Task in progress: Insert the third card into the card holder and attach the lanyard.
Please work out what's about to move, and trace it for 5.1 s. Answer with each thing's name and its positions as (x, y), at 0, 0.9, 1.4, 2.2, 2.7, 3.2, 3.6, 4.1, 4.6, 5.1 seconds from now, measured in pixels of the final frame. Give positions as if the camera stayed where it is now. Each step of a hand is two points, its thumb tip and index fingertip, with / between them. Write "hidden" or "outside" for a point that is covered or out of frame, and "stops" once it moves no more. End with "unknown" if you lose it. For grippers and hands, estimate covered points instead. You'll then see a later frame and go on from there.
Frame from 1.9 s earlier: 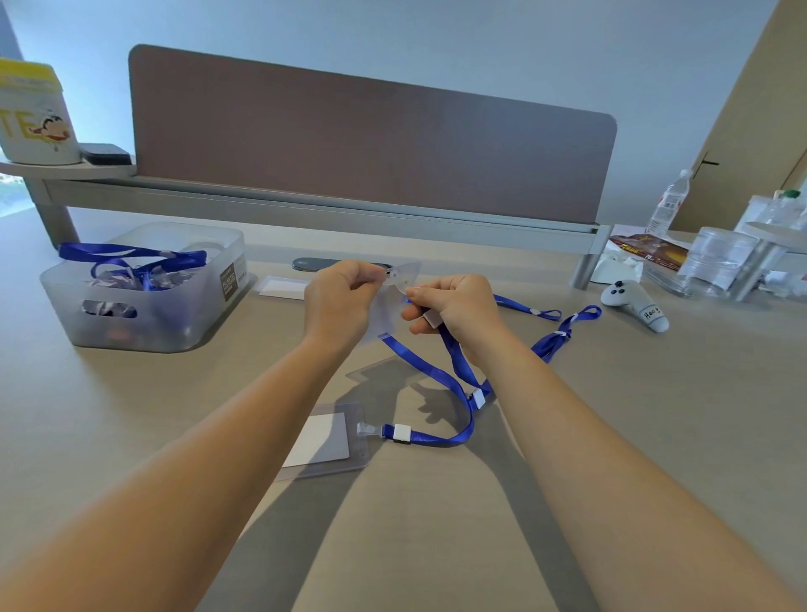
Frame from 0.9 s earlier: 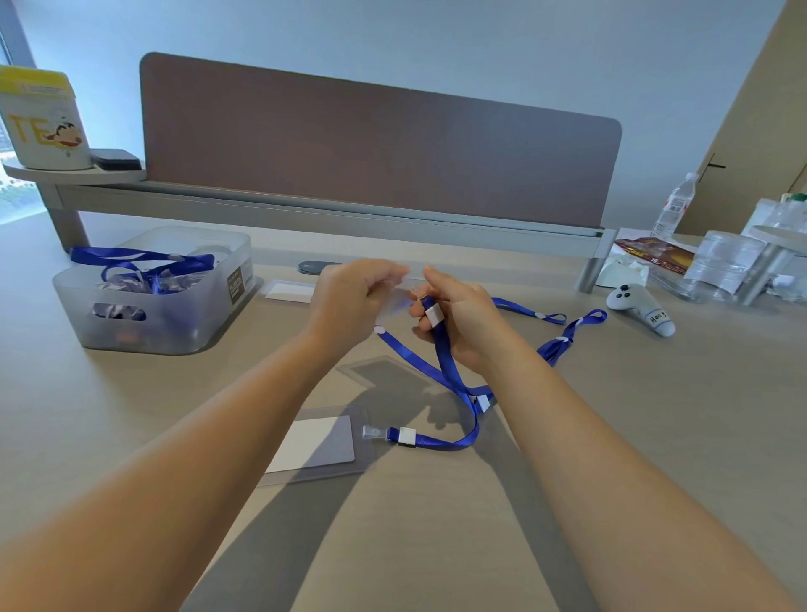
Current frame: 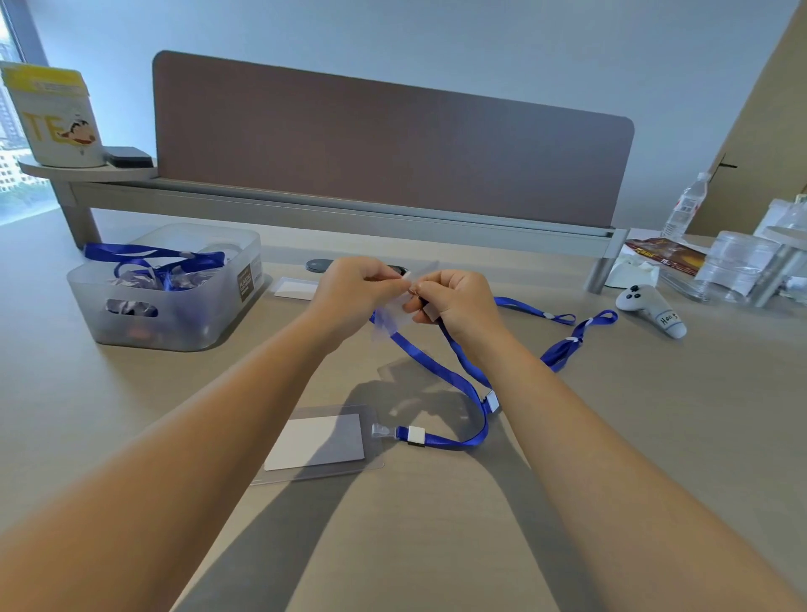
clear card holder with white card: (397, 309) (396, 317) (402, 319) (305, 295) (302, 314) (309, 276) (306, 286) (304, 299) (286, 306) (286, 306)
blue lanyard with white buckle: (483, 381) (462, 368) (450, 361) (487, 364) (468, 314) (476, 251) (468, 288) (461, 310) stops
left hand: (405, 275)/(408, 282) (392, 278)/(394, 288) (387, 270)/(391, 285) (275, 294)/(258, 281) (269, 307)/(256, 292) (280, 273)/(266, 263) (278, 280)/(262, 272) (276, 296)/(252, 285) (330, 390)/(319, 370) (319, 442)/(304, 407)
right hand: (413, 282)/(404, 296) (402, 278)/(390, 292) (393, 276)/(387, 290) (411, 318)/(410, 314) (484, 328)/(487, 340) (485, 262)/(477, 245) (485, 282)/(483, 282) (483, 307)/(480, 309) (393, 347)/(389, 343) (395, 443)/(393, 435)

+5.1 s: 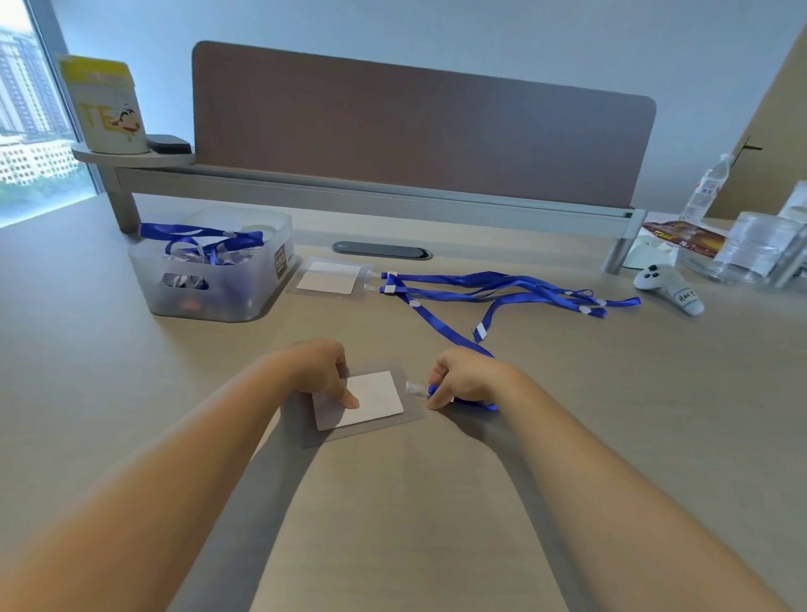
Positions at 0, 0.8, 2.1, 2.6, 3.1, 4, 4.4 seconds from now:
clear card holder with white card: (359, 400) (364, 342) (356, 316) (367, 321) (343, 314) (365, 308) (349, 299)
blue lanyard with white buckle: (469, 344) (465, 363) (435, 344) (429, 346) (423, 349) (418, 342) (416, 346)
left hand: (358, 401)/(342, 372) (400, 295)/(402, 292) (387, 274)/(384, 269) (384, 254)/(379, 256) (378, 247)/(377, 258) (360, 239)/(368, 253) (358, 254)/(367, 233)
right hand: (428, 402)/(426, 395) (415, 295)/(409, 300) (390, 281)/(379, 286) (385, 263)/(376, 273) (384, 262)/(378, 270) (376, 252)/(370, 263) (385, 247)/(373, 247)

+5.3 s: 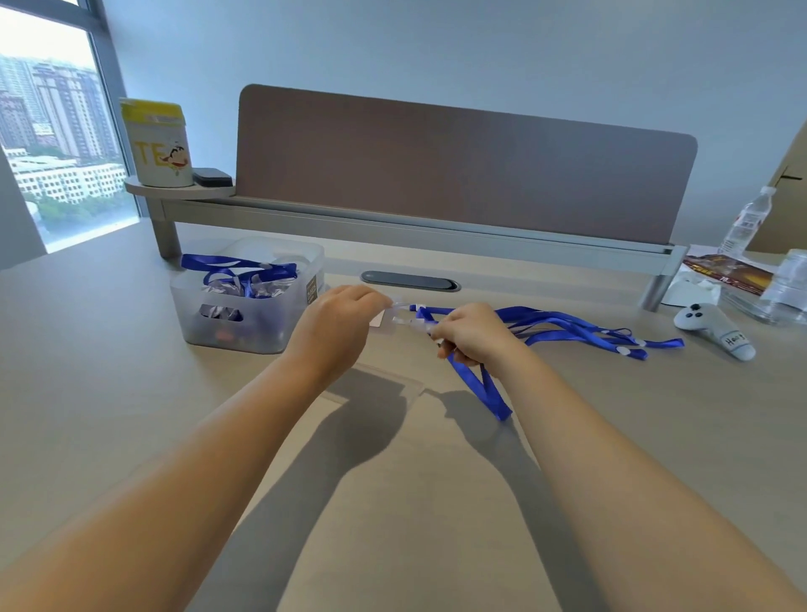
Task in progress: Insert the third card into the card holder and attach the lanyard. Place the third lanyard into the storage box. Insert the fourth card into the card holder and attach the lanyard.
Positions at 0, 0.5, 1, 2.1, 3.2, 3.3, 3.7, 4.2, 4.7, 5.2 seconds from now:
clear card holder with white card: (376, 313) (385, 310) (375, 311) (129, 267) (356, 292) (389, 308) (430, 320) (421, 316) (406, 329) (388, 326)
blue lanyard with white buckle: (494, 404) (537, 386) (496, 432) (260, 243) (242, 277) stops
blue lanyard with black buckle: (561, 334) (561, 334) (561, 334) (561, 334) (561, 334) (561, 334) (575, 333) (582, 342) (515, 384) (491, 408)
left hand: (358, 331)/(373, 315) (376, 296)/(386, 288) (375, 304)/(378, 301) (110, 218)/(127, 218) (346, 281)/(364, 268) (380, 297)/(396, 283) (424, 312)/(440, 306) (414, 303)/(426, 296) (387, 287)/(398, 283) (385, 282)/(393, 275)
right hand: (436, 333)/(433, 344) (452, 352)/(447, 359) (465, 376)/(471, 371) (278, 218)/(279, 221) (473, 327)/(451, 325) (513, 350)/(490, 345) (533, 380)/(525, 382) (503, 314)/(500, 328) (450, 279)/(442, 285) (410, 287)/(407, 292)

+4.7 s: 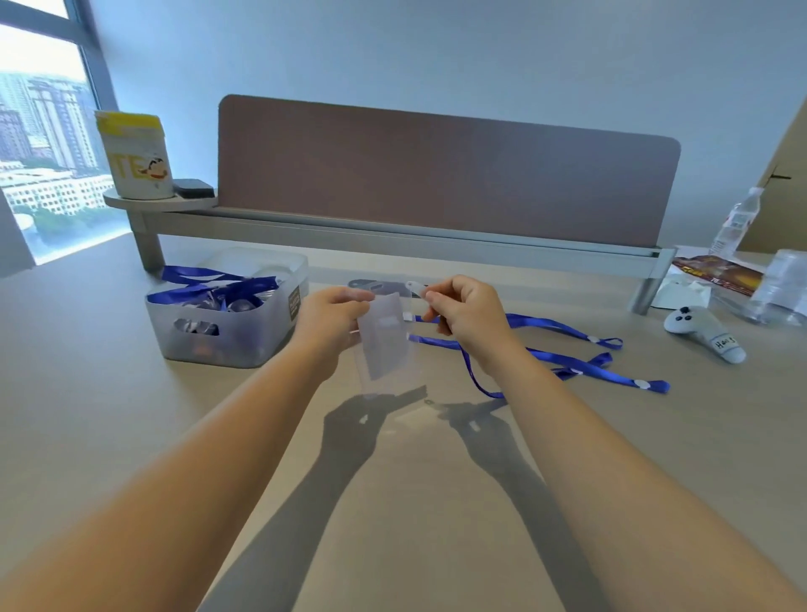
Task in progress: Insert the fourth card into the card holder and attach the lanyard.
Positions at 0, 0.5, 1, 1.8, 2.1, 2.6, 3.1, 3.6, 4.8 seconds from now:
clear card holder with white card: (385, 341) (365, 338) (358, 329) (350, 335) (351, 333) (353, 318) (318, 283) (357, 308) (385, 337)
blue lanyard with black buckle: (497, 395) (471, 421) (469, 433) (460, 435) (461, 446) (460, 445) stops
left hand: (364, 298)/(375, 294) (360, 294)/(370, 286) (346, 286)/(355, 274) (343, 291)/(349, 280) (347, 293)/(352, 280) (346, 290)/(356, 271) (334, 335)/(352, 312) (355, 321)/(363, 298) (365, 286)/(372, 298)
right hand: (428, 288)/(420, 295) (386, 298)/(382, 304) (367, 309)/(359, 303) (394, 296)/(383, 311) (385, 310)/(376, 320) (377, 296)/(369, 323) (369, 296)/(366, 319) (377, 294)/(370, 308) (375, 294)/(367, 306)

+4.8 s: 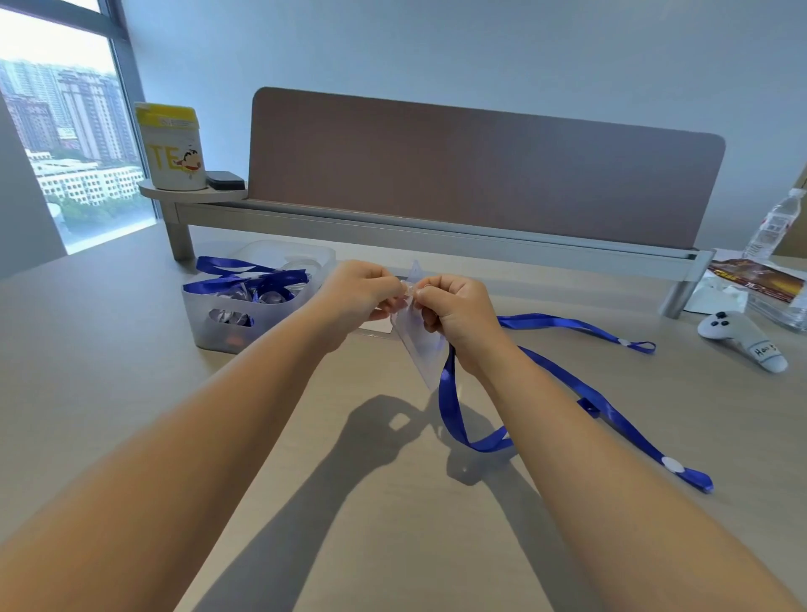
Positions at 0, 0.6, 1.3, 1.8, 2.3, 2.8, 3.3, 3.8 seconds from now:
clear card holder with white card: (421, 333) (405, 294) (328, 296) (345, 311) (354, 336) (356, 349) (373, 341) (365, 352)
blue lanyard with black buckle: (492, 444) (505, 435) (557, 381) (575, 308) (557, 319) (541, 363) (548, 365) (560, 374)
left hand: (402, 281)/(409, 293) (391, 270)/(409, 305) (297, 299)/(282, 293) (316, 306)/(295, 293) (326, 328)/(311, 327) (333, 342)/(300, 336) (352, 331)/(329, 335) (342, 347)/(312, 347)
right hand: (413, 289)/(406, 301) (412, 267)/(412, 271) (506, 353)/(511, 361) (624, 315)/(620, 308) (609, 313)/(605, 315) (588, 400)/(587, 392) (605, 388)/(607, 383) (612, 396)/(620, 381)

